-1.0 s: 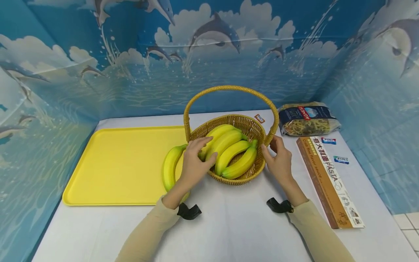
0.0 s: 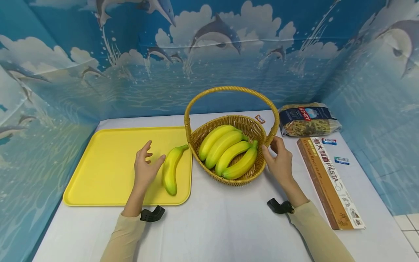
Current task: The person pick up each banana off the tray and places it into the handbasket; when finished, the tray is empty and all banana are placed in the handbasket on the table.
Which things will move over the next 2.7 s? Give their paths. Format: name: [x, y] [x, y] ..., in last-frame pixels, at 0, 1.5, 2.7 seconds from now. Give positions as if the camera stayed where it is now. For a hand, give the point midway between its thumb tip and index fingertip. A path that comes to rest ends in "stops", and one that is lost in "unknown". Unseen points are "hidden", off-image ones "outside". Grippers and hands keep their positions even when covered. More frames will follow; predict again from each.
yellow banana: [170, 167] [176, 158] [242, 149]
left hand: [164, 149] [188, 151] [251, 141]

